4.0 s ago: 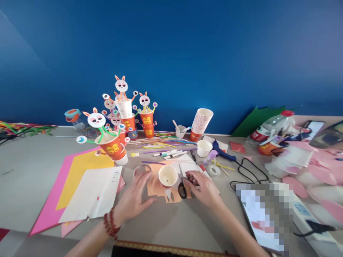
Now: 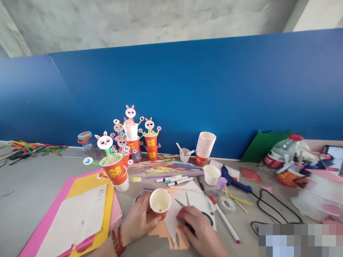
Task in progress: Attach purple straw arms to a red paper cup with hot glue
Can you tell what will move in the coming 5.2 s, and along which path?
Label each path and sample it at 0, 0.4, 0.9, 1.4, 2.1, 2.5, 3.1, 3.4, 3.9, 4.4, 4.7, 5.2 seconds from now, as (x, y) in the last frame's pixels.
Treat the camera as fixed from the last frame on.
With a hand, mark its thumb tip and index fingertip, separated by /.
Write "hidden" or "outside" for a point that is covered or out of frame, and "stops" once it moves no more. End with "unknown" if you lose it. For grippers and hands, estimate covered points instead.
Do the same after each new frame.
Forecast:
short red paper cup: (160, 204) (152, 201) (150, 202) (147, 193) stops
pale blue straw: hidden hidden hidden hidden hidden hidden hidden hidden (178, 203) (173, 213) (174, 214) (172, 221)
left hand: (157, 213)/(158, 194) (149, 211)/(151, 193) (152, 214)/(147, 187) (146, 202)/(145, 181) (178, 252)/(183, 227) (180, 255)/(182, 233) (178, 250)/(178, 241) (178, 250)/(178, 244) (161, 225)/(165, 212) (155, 215)/(157, 216) (155, 216)/(158, 216) (151, 220)/(152, 227)
right hand: (183, 221)/(178, 222) (182, 221)/(178, 221) (183, 223)/(179, 221) (184, 224)/(178, 221) (183, 224)/(178, 222) (174, 181)/(172, 183) (162, 172)/(162, 167) unknown

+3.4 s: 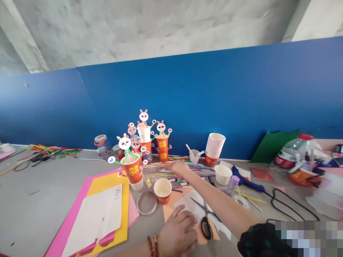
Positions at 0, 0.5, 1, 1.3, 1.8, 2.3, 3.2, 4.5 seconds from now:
pale blue straw: hidden (196, 200) (192, 209) (193, 210) (192, 215) (191, 226) (179, 236) (174, 230)
left hand: (197, 246)/(197, 240) (182, 219)/(186, 206) (175, 210)/(178, 211) (175, 211)/(178, 211) (172, 215)/(173, 221) (193, 232)/(195, 241) (186, 222)/(184, 231) (183, 220)/(178, 237)

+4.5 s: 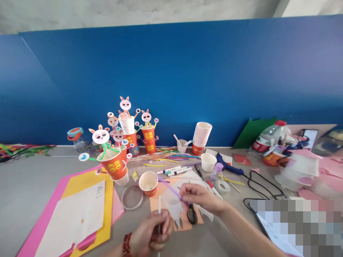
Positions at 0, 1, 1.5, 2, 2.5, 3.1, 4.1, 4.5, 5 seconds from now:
pale blue straw: (159, 223) (161, 215) (161, 215) (156, 212) (161, 198) (164, 200) (167, 202) stops
purple straw: (174, 191) (167, 220) (168, 217) (165, 216) (170, 197) (173, 202) (177, 213) stops
purple straw: hidden hidden (146, 148) (189, 174) (180, 199) (178, 203) (180, 207) stops
left hand: (168, 212)/(163, 229) (171, 211)/(172, 219) (171, 212)/(171, 219) (166, 205)/(168, 203) (172, 188)/(175, 190) (175, 194)/(177, 197) (180, 200)/(180, 204) (179, 198)/(177, 205) (181, 199)/(176, 208)
right hand: (181, 194)/(182, 197) (149, 163)/(147, 161) (149, 150)/(149, 150) (197, 173)/(202, 176) (192, 204)/(190, 207) (181, 209)/(182, 218) (183, 212)/(184, 226) stops

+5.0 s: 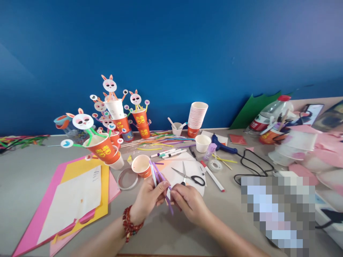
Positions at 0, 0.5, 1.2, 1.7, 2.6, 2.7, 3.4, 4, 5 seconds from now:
pale blue straw: (155, 182) (151, 180) (157, 188) (157, 187) (131, 173) (130, 174) (154, 182) (143, 175) (137, 173)
purple straw: (166, 191) (159, 184) (161, 186) (164, 191) (141, 177) (141, 178) (161, 182) (158, 182) (157, 185)
purple straw: (169, 187) (169, 185) (167, 186) (169, 187) (156, 182) (157, 183) (173, 183) (169, 192) (175, 196)
left hand: (169, 179)/(166, 187) (166, 177)/(163, 183) (172, 184)/(169, 191) (171, 184)/(168, 191) (141, 164)/(146, 169) (140, 164)/(144, 169) (161, 174)/(171, 177) (151, 167)/(157, 172) (142, 161)/(146, 167)
right hand: (171, 190)/(174, 203) (171, 192)/(171, 204) (173, 192)/(175, 208) (172, 193)/(176, 208) (170, 198)/(175, 212) (171, 197)/(175, 211) (169, 190)/(171, 197) (166, 198)/(175, 205) (169, 204)/(178, 212)

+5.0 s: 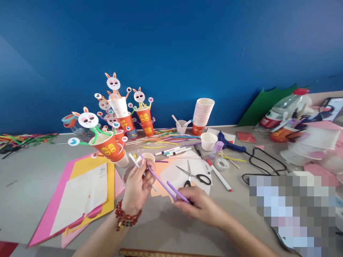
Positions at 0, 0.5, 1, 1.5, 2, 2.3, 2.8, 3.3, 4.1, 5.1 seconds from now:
pale blue straw: (141, 171) (155, 181) (157, 179) (158, 179) (157, 178) (156, 179) (156, 179) (160, 183) (160, 185) (164, 189)
purple straw: (162, 184) (170, 190) (173, 197) (174, 200) (172, 200) (173, 200) (172, 199) (173, 198) (173, 194) (175, 202)
purple straw: (180, 196) (178, 183) (175, 193) (176, 196) (175, 197) (174, 197) (174, 198) (174, 195) (175, 194) (177, 202)
left hand: (147, 159)/(150, 165) (168, 175)/(171, 175) (169, 174)/(173, 172) (170, 174)/(174, 173) (168, 172)/(172, 173) (168, 172)/(172, 174) (167, 172)/(171, 173) (169, 174)/(175, 177) (173, 175)/(176, 181) (183, 185)/(186, 195)
right hand: (174, 203)/(184, 212) (179, 185)/(178, 200) (173, 189)/(174, 203) (173, 190)/(177, 205) (173, 193)/(183, 206) (173, 192)/(183, 206) (169, 195)/(179, 208) (171, 193)/(178, 207) (173, 188)/(179, 204) (205, 174)/(204, 174)

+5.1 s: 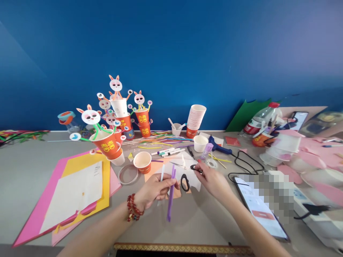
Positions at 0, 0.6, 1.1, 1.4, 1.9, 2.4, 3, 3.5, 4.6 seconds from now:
black-handled scissors: (186, 170) (188, 179) (192, 199) (193, 198) (193, 198) (193, 198) (192, 199) (192, 202) (190, 188)
purple straw: (170, 194) (170, 202) (162, 204) (162, 201) (163, 198) (161, 200) (159, 201) (159, 201) (168, 198)
purple straw: (172, 194) (172, 202) (164, 205) (164, 201) (164, 199) (163, 200) (161, 202) (161, 204) (169, 198)
left hand: (178, 179)/(179, 188) (178, 184)/(180, 193) (178, 191)/(178, 199) (179, 192)/(177, 200) (179, 190)/(177, 199) (180, 191)/(176, 200) (178, 193)/(174, 202) (180, 195)/(175, 204) (178, 182)/(176, 189)
right hand: (197, 172)/(196, 172) (188, 186)/(187, 185) (192, 208)/(196, 202) (193, 209)/(199, 205) (192, 206)/(201, 206) (191, 208)/(203, 207) (189, 211)/(204, 206) (190, 213)/(203, 209) (186, 200)/(190, 196)

